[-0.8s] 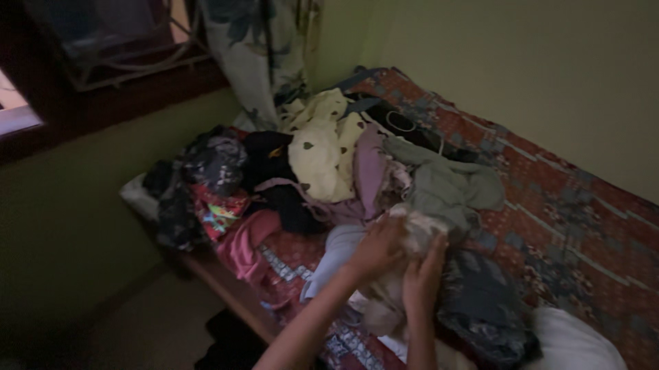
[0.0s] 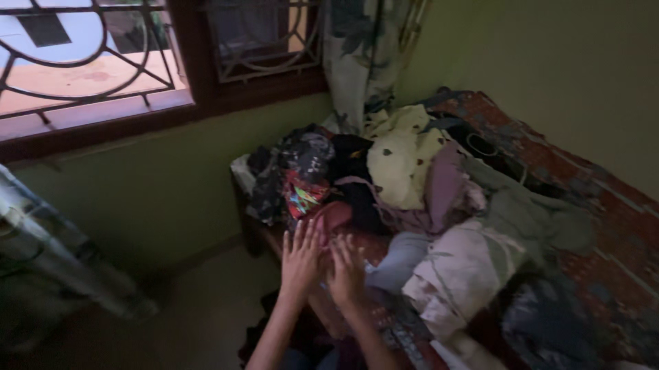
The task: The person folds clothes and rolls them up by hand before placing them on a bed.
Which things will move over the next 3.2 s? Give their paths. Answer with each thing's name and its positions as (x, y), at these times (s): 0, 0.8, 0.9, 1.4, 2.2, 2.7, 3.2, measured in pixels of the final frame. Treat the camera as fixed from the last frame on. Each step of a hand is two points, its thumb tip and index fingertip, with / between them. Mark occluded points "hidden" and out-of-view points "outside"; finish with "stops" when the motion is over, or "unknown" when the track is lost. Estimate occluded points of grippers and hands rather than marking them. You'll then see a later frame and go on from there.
dark floral patterned garment: (293, 168) (290, 158) (292, 168) (279, 214) (247, 328) (272, 330) (277, 331)
left hand: (325, 249)/(315, 221) (285, 209)/(275, 194) (288, 206)/(274, 194) (290, 234)/(231, 203) (250, 311)/(240, 290) (230, 291)/(236, 298) (217, 293)/(217, 291)
right hand: (330, 265)/(336, 239) (311, 185)/(311, 171) (314, 190)/(315, 175) (321, 212)/(317, 201) (275, 316)/(264, 301) (308, 298)/(308, 287) (334, 308)/(330, 303)

